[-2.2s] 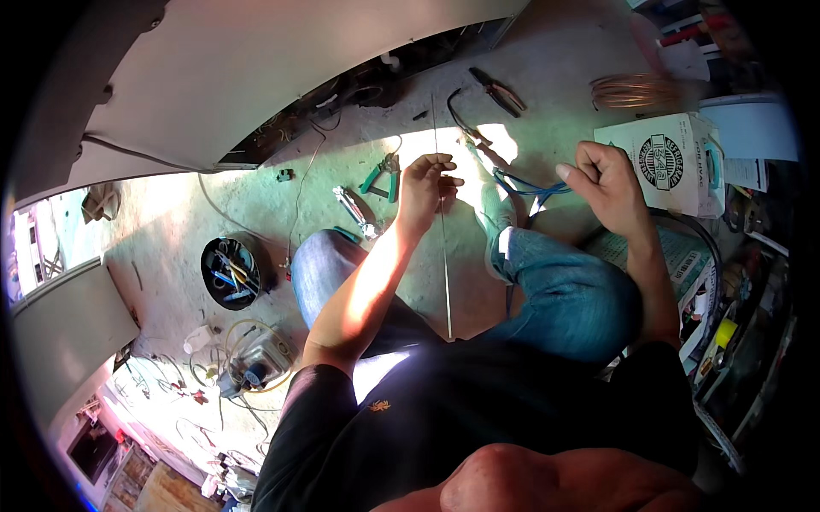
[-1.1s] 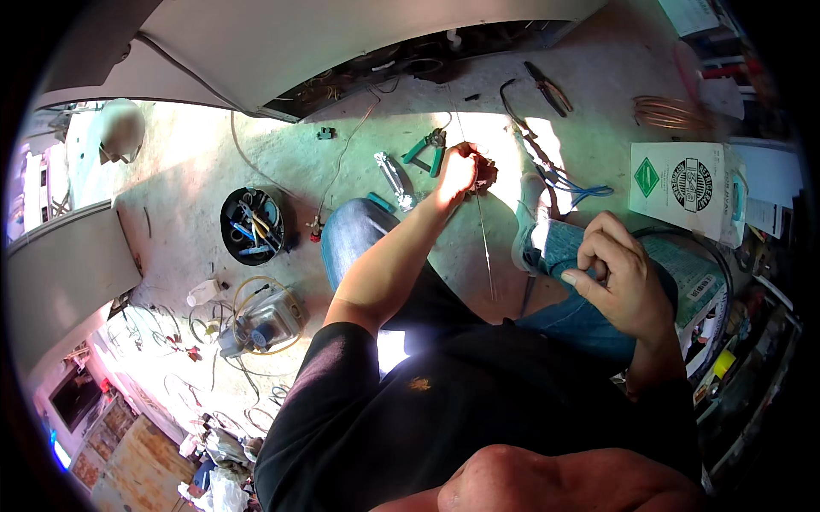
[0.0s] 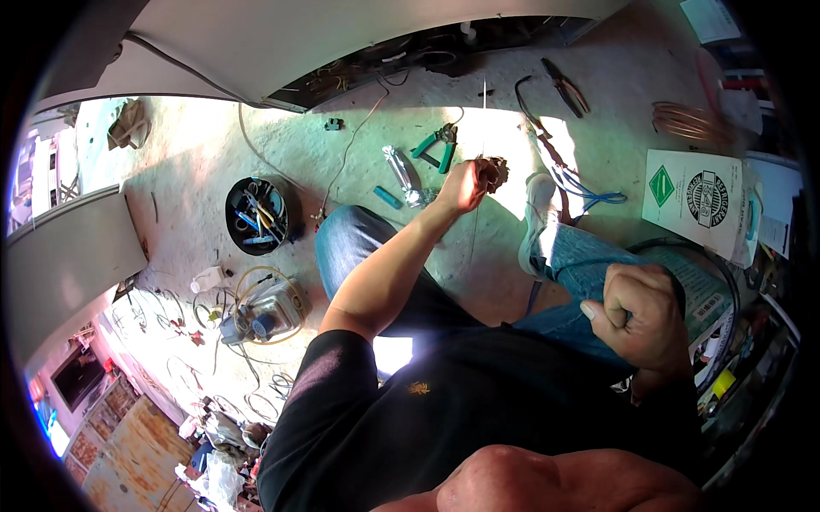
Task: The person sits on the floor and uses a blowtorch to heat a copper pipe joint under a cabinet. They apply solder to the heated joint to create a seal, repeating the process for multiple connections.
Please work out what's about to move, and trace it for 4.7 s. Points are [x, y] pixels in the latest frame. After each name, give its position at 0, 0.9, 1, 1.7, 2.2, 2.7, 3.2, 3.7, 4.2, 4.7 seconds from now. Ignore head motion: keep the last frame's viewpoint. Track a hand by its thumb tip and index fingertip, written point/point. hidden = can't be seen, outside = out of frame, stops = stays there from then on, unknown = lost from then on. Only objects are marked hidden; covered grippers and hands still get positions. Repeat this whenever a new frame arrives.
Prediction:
thin brazing rod: [482, 173] [487, 174] [488, 174] [483, 172] [484, 170] [483, 160] [488, 167] [506, 135] [521, 139] [510, 154]
left hand: [486, 178]/[495, 182] [489, 194]/[504, 178] [489, 194]/[504, 178] [487, 192]/[504, 178] [501, 178]/[505, 172] [494, 179]/[508, 168] [499, 178]/[511, 171] [476, 176]/[473, 159] [314, 167]/[311, 159] [306, 154]/[302, 150]
right hand: [591, 308]/[631, 316] [575, 318]/[617, 312] [575, 318]/[616, 312] [576, 311]/[611, 303] [591, 281]/[595, 257] [592, 270]/[580, 234] [511, 200]/[511, 196] [508, 150]/[503, 151] [515, 116]/[517, 119] [518, 199]/[527, 193]

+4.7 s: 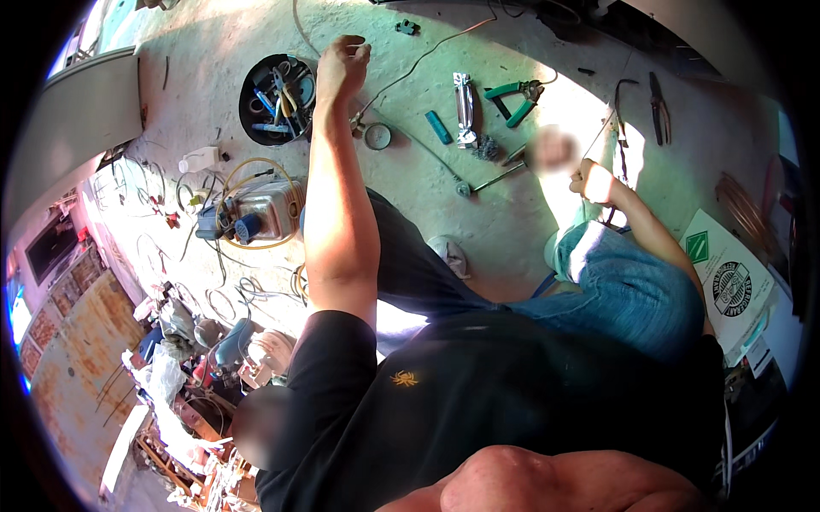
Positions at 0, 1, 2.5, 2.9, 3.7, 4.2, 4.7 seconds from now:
gas torch with blue hoses: [623, 147] [623, 147] [662, 133] [681, 131] [676, 168] [652, 161] [639, 149]
teal lighter: [438, 127] [438, 127] [438, 127] [435, 128] [568, 104] [558, 73] [537, 69]
bent copper tube with valve and gauge: [413, 69] [450, 36] [422, 57] stops
left hand: [366, 45]/[362, 41] [467, 36]/[454, 44] [435, 128]/[414, 128] [446, 130]/[426, 129] [568, 115]/[579, 114] [566, 76]/[571, 89] [536, 47]/[549, 79]
right hand: [574, 190]/[585, 188] [584, 216]/[582, 216] [644, 160]/[659, 153] [674, 176]/[693, 154] [673, 182]/[662, 171] [664, 168]/[637, 166] [658, 147]/[624, 161]

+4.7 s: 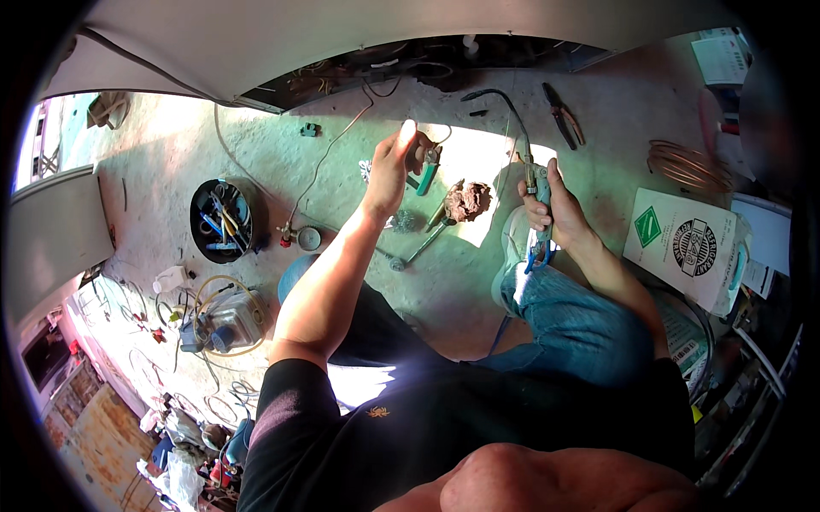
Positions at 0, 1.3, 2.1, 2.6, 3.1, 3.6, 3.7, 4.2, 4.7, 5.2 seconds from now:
gas torch with blue hoses: [534, 174] [545, 166] [547, 117] [519, 79] [514, 68] [517, 66] [518, 67] [547, 96] [516, 65] [517, 63]
teal lighter: [413, 143] [432, 165] [425, 200] stops
bent copper tube with valve and gauge: [318, 166] [318, 166] [335, 139] [333, 140] stops
left hand: [405, 124]/[427, 147] [446, 179]/[427, 153] [337, 134]/[331, 142] [334, 139]/[337, 151] [333, 138]/[336, 152] [327, 143]/[328, 168] [329, 143]/[328, 169] [326, 143]/[330, 161] [328, 144]/[319, 173] [329, 143]/[316, 173]
right hand: [555, 162]/[524, 192] [564, 152]/[532, 179] [538, 130]/[548, 140] [514, 90]/[513, 92] [507, 79]/[516, 84] [511, 80]/[522, 86] [508, 80]/[520, 86] [516, 74]/[531, 84] [510, 79]/[522, 84] [511, 76]/[519, 82]

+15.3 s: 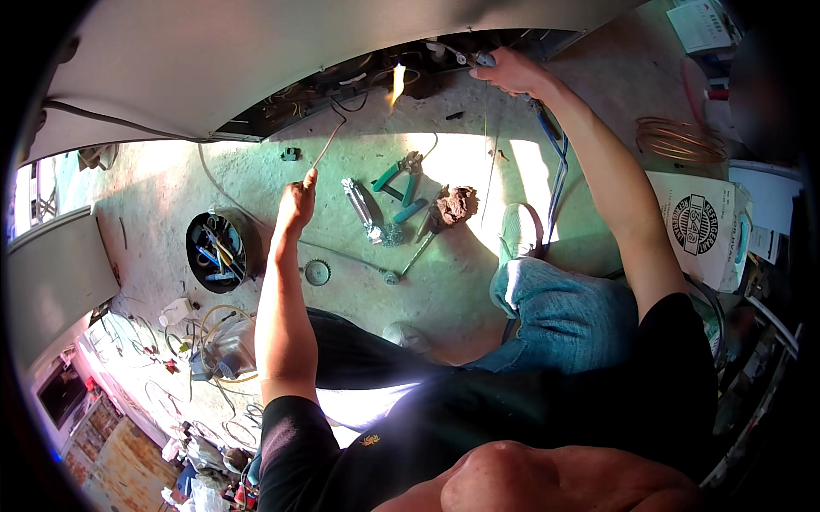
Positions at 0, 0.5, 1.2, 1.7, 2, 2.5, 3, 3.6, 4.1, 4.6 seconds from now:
gas torch with blue hoses: [478, 59] [478, 60] [518, 104] [527, 110] [526, 108] [522, 108] [527, 118] [545, 126] [541, 128] [538, 136]
bent copper tube with valve and gauge: [314, 168] [310, 170] [302, 188] [303, 185] [301, 187] [292, 190] [302, 197] [300, 199] stops
left hand: [313, 171]/[304, 203] [309, 172]/[302, 205] [301, 189]/[295, 220] [303, 186]/[297, 218] [300, 188]/[294, 219] [291, 191]/[290, 222] [302, 197]/[303, 228] [307, 203]/[299, 233] [309, 208]/[298, 238] [304, 218]/[300, 245]
right hand: [473, 74]/[489, 78] [473, 75]/[483, 75] [515, 122]/[521, 120] [524, 128]/[528, 124] [517, 124]/[526, 122] [514, 124]/[518, 118] [520, 133]/[522, 128] [538, 145]/[542, 143] [539, 116]/[543, 137] [534, 121]/[533, 136]

